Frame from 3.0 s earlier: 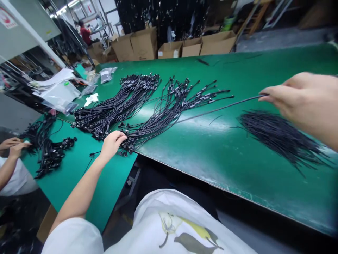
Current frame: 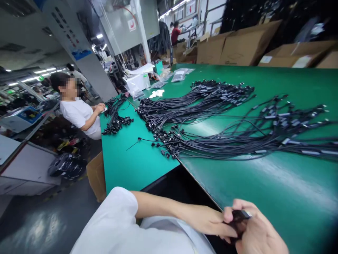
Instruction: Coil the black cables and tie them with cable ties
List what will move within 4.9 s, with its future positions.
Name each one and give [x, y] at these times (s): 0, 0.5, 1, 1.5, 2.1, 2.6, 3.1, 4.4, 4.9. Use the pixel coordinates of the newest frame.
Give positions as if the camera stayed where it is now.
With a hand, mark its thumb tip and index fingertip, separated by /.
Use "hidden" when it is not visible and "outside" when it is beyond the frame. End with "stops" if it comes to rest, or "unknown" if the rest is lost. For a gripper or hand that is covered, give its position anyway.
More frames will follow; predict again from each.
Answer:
black cable: [239, 220] [277, 247] [256, 253] [272, 239] outside [300, 243] [272, 247] [308, 217] [292, 209]
black cable tie: hidden hidden hidden hidden outside hidden hidden [311, 218] [283, 216]
left hand: [235, 234]/[227, 237] [265, 239]/[250, 248] outside/[240, 251] [267, 240]/[249, 240] outside/[317, 248] [287, 242]/[281, 242] outside/[262, 245] [280, 229]/[286, 242] [291, 227]/[294, 216]

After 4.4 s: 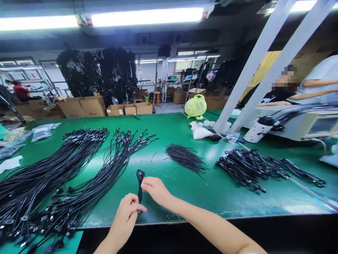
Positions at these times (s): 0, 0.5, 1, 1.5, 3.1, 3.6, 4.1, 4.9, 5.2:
black cable: [140, 186] [136, 188] [157, 191] [166, 205] hidden hidden hidden hidden hidden
black cable: hidden hidden hidden hidden [57, 220] [29, 211] outside [114, 174] [111, 205]
black cable tie: [140, 186] [137, 196] hidden hidden hidden hidden hidden hidden hidden
left hand: [139, 205]/[144, 208] [139, 199]/[140, 190] [153, 199]/[155, 197] [166, 202]/[169, 210] [42, 217]/[43, 209] unknown
right hand: [141, 189]/[144, 196] [140, 191]/[141, 198] [154, 190]/[152, 184] [168, 190]/[160, 192] unknown

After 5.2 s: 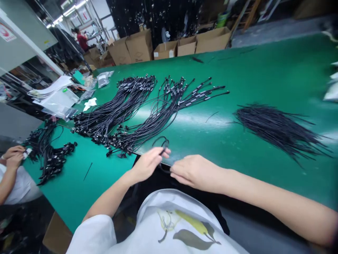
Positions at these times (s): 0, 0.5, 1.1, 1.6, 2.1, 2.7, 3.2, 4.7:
black cable: [161, 150] [166, 153] [179, 172] [195, 171] [203, 177] [196, 157] [196, 154] [170, 153]
black cable tie: hidden hidden hidden hidden hidden [295, 121] [190, 156] [171, 154]
left hand: [159, 154]/[164, 156] [163, 153]/[166, 164] [179, 173]/[183, 182] [189, 176]/[183, 184] [194, 178]/[188, 183] [198, 160]/[194, 168] [192, 160]/[196, 159] [175, 155]/[182, 158]
right hand: [174, 169]/[179, 172] [171, 144]/[172, 152] [183, 142]/[171, 154] [191, 176]/[184, 172] [218, 174]/[214, 174] [295, 123]/[285, 126] [200, 165]/[197, 165] [177, 155]/[176, 160]

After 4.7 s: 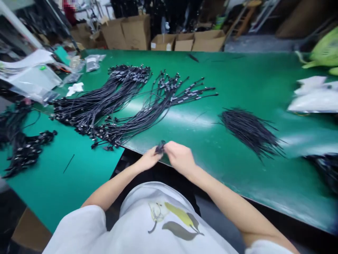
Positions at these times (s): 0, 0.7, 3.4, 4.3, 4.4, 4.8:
black cable: [160, 148] [171, 146] hidden hidden hidden hidden
black cable: hidden hidden hidden [150, 92] [154, 89] [174, 45]
black cable tie: [161, 149] [170, 152] hidden hidden hidden hidden
left hand: [165, 151]/[171, 154] [169, 154]/[173, 149] [156, 119]/[153, 114] [128, 110]/[131, 103] [126, 113]/[128, 106] [153, 107]/[153, 101]
right hand: [167, 150]/[165, 155] [169, 150]/[173, 161] unknown

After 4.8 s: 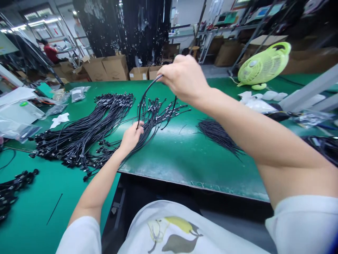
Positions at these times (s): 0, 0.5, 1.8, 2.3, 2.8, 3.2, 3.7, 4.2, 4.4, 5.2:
black cable: [151, 85] [161, 163] [168, 166] [181, 177] [182, 174] [176, 167] [186, 162] [172, 178] [170, 178] [169, 160]
black cable tie: hidden hidden hidden hidden hidden [229, 125] [194, 164] hidden hidden hidden
left hand: [141, 129]/[140, 123] [154, 153]/[157, 153] [172, 174]/[170, 181] [180, 176]/[182, 187] [184, 175]/[181, 183] [180, 169]/[178, 177] [188, 165]/[187, 162] [175, 172]/[176, 178] [174, 175]/[173, 181] [170, 167]/[170, 153]
right hand: [160, 73]/[166, 74] [175, 164]/[176, 164] [175, 155]/[167, 159] [181, 151]/[177, 155] [200, 144]/[193, 149] [228, 127]/[225, 128] [194, 159]/[192, 162] [175, 178]/[173, 177] [172, 182]/[170, 181] [174, 159]/[170, 162]

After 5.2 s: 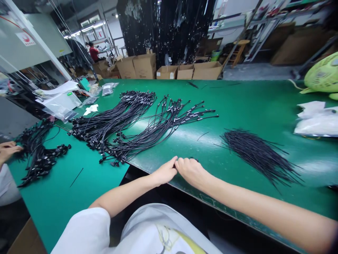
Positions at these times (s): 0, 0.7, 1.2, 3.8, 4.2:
black cable: [180, 164] [183, 162] [175, 185] hidden hidden
left hand: [178, 171]/[182, 158] [178, 179]/[186, 186] [179, 190]/[185, 199] [127, 139]/[128, 137] [126, 137]/[128, 138]
right hand: [184, 165]/[180, 167] [183, 164]/[185, 172] [171, 178]/[170, 183] [199, 150]/[194, 149] [146, 131]/[145, 130]

